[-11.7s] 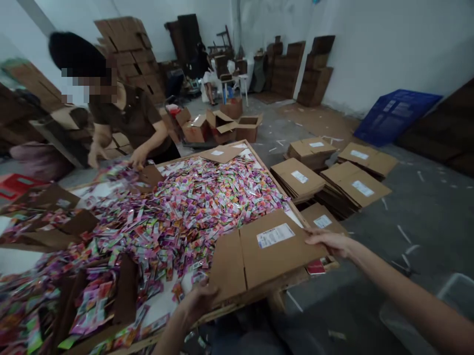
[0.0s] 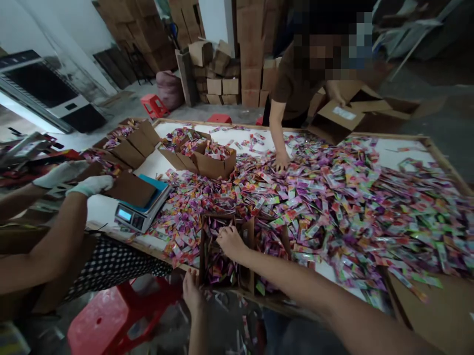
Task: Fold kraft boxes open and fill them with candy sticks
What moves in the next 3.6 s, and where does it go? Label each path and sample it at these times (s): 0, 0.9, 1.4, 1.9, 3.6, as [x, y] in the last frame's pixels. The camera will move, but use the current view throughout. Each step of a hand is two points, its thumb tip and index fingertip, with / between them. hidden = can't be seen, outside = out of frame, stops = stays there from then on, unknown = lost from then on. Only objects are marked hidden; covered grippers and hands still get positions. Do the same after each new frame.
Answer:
kraft cardboard box with white label: [225, 254] hidden hidden outside outside
kraft cardboard box with white label: [437, 314] outside [454, 327] outside outside
right hand: [219, 241]/[216, 242] outside outside outside outside

